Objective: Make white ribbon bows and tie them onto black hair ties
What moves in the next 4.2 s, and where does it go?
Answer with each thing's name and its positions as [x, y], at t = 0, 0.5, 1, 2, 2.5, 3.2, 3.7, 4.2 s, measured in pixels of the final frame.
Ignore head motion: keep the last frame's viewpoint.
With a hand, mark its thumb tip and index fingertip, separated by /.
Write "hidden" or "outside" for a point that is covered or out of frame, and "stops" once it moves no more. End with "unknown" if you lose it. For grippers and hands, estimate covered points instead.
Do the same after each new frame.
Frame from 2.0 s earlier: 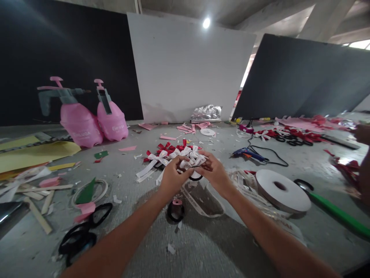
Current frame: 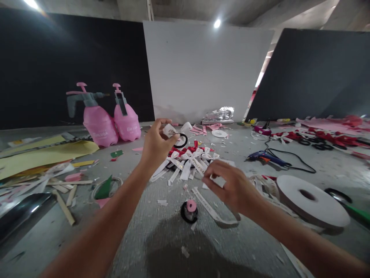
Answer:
white ribbon bow on black hair tie: [180, 138] [182, 130] [146, 107] [139, 107] [119, 115] [181, 154] [186, 196] [183, 195]
black hair tie: [189, 213] [189, 213] [187, 199] [208, 218] [249, 216] [229, 198] [221, 202] [221, 202]
small pink thread spool: [191, 205] [191, 205] [182, 196] [199, 206] [254, 215] [227, 195] [211, 196] [211, 196]
left hand: [178, 135]/[172, 123] [177, 126]/[168, 117] [144, 104]/[134, 101] [136, 105]/[133, 108] [116, 113]/[113, 118] [181, 145]/[185, 140] [200, 174]/[201, 165] [223, 179]/[213, 190]
right hand: [202, 180]/[203, 181] [185, 179]/[186, 186] [191, 195]/[199, 203] [231, 132]/[218, 147] [283, 137]/[271, 150] [235, 141]/[228, 153] [229, 149]/[224, 159] [224, 158]/[220, 167]

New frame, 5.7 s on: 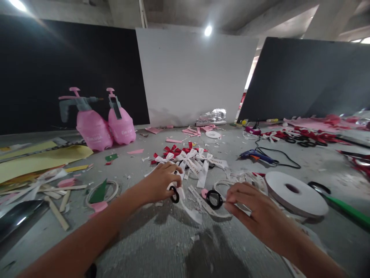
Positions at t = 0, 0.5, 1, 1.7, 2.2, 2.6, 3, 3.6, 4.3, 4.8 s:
white ribbon bow on black hair tie: [176, 195] [170, 197] [168, 165] hidden hidden hidden hidden hidden hidden hidden
black hair tie: [214, 199] [214, 199] [214, 199] [212, 202] [197, 183] [192, 192] [194, 193] [200, 186] [181, 183] [190, 188]
left hand: [174, 190]/[179, 189] [176, 194]/[171, 193] [150, 156]/[150, 149] [199, 189]/[196, 185] [197, 184]/[193, 183] [194, 189]/[191, 188] [195, 190]/[194, 188] [195, 187]/[197, 182] [183, 180]/[185, 175] [186, 184]/[185, 174]
right hand: [228, 204]/[228, 207] [184, 184]/[176, 158] [178, 159]/[179, 153] [214, 195]/[210, 191] [202, 182]/[197, 174] [195, 189]/[191, 180] [197, 185]/[194, 185] [205, 171]/[205, 174] [228, 161]/[225, 166] [193, 190]/[194, 189]

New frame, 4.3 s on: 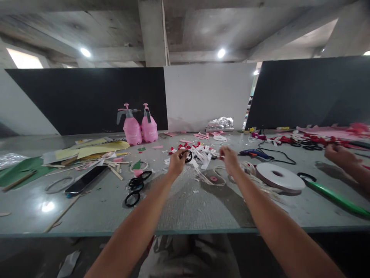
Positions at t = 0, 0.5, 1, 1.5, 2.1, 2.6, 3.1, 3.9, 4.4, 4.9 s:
black hair tie: [188, 157] [194, 159] [197, 163] [195, 165] [188, 161] [195, 165] [194, 164] [197, 163] [193, 160] [193, 163]
left hand: [189, 155]/[191, 154] [191, 157]/[191, 152] [193, 159]/[193, 158] [190, 161]/[192, 160] [183, 157]/[184, 156] [193, 160]/[192, 161] [190, 156]/[189, 161] [196, 156]/[196, 162] [194, 159]/[194, 161] [194, 164]/[195, 163]
right hand: [220, 145]/[219, 150] [195, 159]/[196, 161] [196, 162]/[195, 162] [193, 163]/[194, 165] [191, 165]/[191, 167] [193, 162]/[195, 166] [192, 164]/[194, 167] [198, 157]/[195, 156] [200, 157]/[196, 156] [197, 161]/[194, 162]

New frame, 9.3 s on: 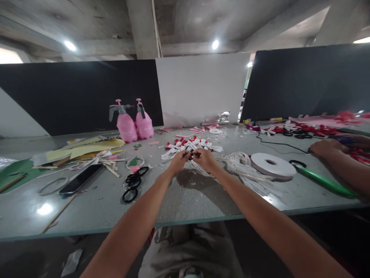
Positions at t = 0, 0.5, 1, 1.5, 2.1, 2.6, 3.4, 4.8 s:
left hand: [192, 154]/[192, 157] [190, 152]/[190, 155] [188, 152]/[188, 150] [190, 154]/[190, 153] [188, 155]/[189, 155] stops

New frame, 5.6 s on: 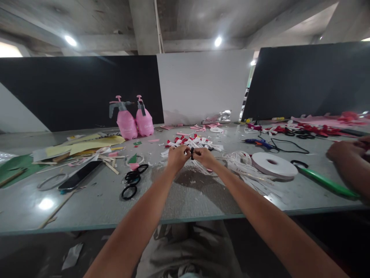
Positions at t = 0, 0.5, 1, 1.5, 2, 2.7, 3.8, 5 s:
left hand: [189, 152]/[190, 151] [187, 148]/[187, 152] [191, 153]/[190, 155] [189, 154]/[189, 156] [188, 157]/[189, 156] [190, 155]/[189, 158] [187, 154]/[189, 154] [180, 144]/[178, 153]

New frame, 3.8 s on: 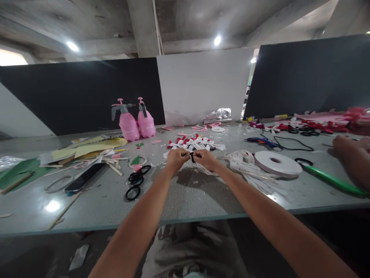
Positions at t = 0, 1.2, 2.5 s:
left hand: [189, 155]/[191, 154] [181, 144]/[180, 153] [190, 155]/[189, 159]

